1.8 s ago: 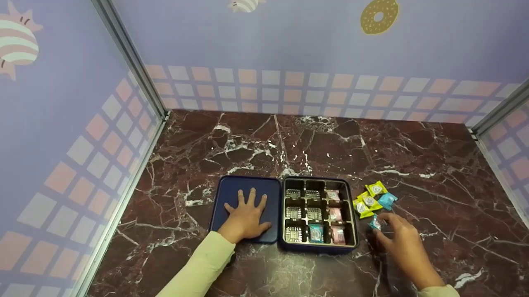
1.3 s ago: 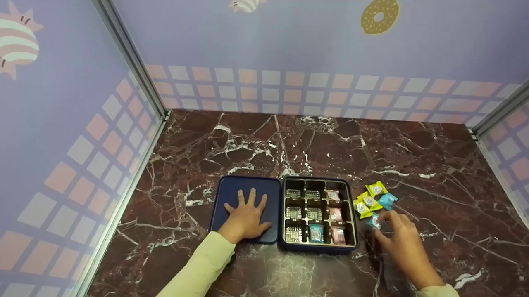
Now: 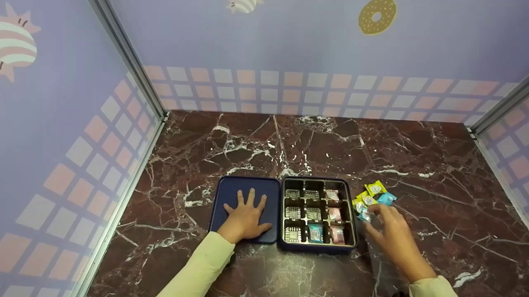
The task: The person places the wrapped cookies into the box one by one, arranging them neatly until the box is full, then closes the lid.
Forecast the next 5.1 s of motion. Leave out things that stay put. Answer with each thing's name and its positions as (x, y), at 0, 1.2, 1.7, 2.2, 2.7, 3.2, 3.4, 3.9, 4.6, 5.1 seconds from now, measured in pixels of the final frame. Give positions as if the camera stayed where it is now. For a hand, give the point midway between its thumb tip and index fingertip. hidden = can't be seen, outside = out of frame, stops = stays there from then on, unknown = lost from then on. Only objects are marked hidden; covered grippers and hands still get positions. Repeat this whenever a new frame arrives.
blue wrapped cookie: (365, 213) (349, 210) (341, 208) (328, 208) (323, 208) (318, 209) (318, 210) (314, 212) stops
right hand: (364, 214) (345, 204) (337, 203) (324, 202) (318, 205) (314, 206) (313, 206) (311, 206) (320, 202) (339, 199)

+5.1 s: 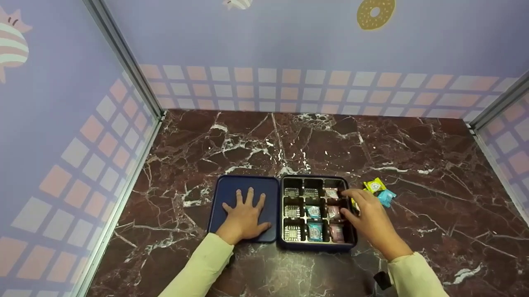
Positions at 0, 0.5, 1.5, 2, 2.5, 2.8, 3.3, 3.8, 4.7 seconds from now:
blue wrapped cookie: (386, 197) (386, 197) (385, 197) (383, 197) (383, 198) (392, 196) (384, 209) stops
right hand: (338, 198) (357, 201) (384, 200) (383, 196) (384, 197) (391, 194) (390, 199) (382, 201) (382, 208)

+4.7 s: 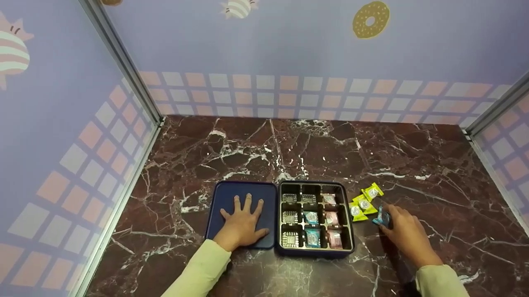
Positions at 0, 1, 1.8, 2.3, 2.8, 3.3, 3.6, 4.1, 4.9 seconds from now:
blue wrapped cookie: (383, 217) (380, 217) (375, 211) (371, 207) (366, 205) (361, 202) (359, 201) (354, 198) (344, 194)
right hand: (379, 214) (377, 214) (373, 210) (370, 206) (366, 204) (360, 201) (358, 199) (351, 197) (342, 193)

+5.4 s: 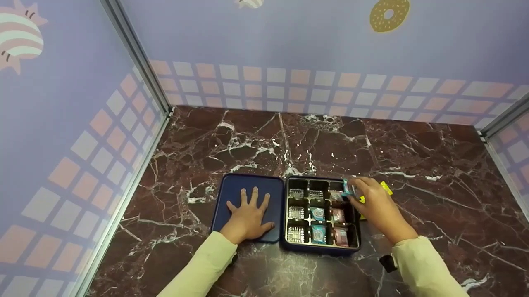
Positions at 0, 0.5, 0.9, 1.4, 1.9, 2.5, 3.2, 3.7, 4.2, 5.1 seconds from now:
blue wrapped cookie: (348, 190) (339, 189) (334, 189) (325, 190) (320, 189) (315, 192) stops
right hand: (345, 188) (336, 187) (329, 187) (321, 188) (316, 186) (316, 187) (320, 187) (328, 188) (336, 188) (348, 191)

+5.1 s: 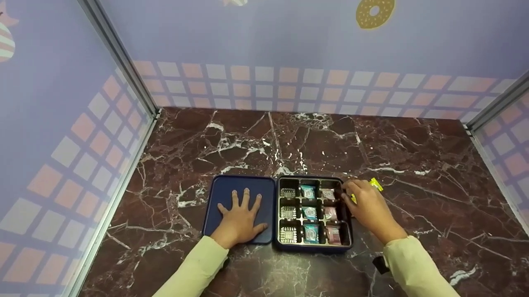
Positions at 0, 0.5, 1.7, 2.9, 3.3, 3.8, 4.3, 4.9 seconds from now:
right hand: (339, 189) (347, 194) (349, 204) (350, 205) (349, 203) (351, 200) (349, 197) (349, 195)

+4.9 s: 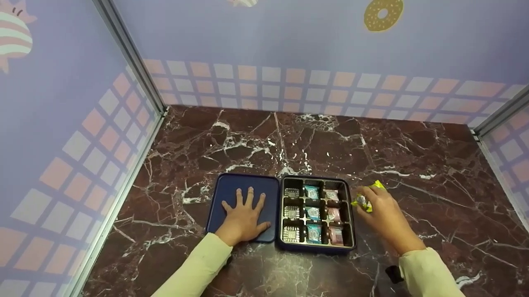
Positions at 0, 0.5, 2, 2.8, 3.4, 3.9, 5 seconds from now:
yellow wrapped cookie: (361, 202) (351, 202) (323, 210) (309, 215) (302, 219) (294, 224) (292, 234)
right hand: (353, 196) (343, 196) (315, 204) (301, 209) (294, 212) (287, 217) (291, 220)

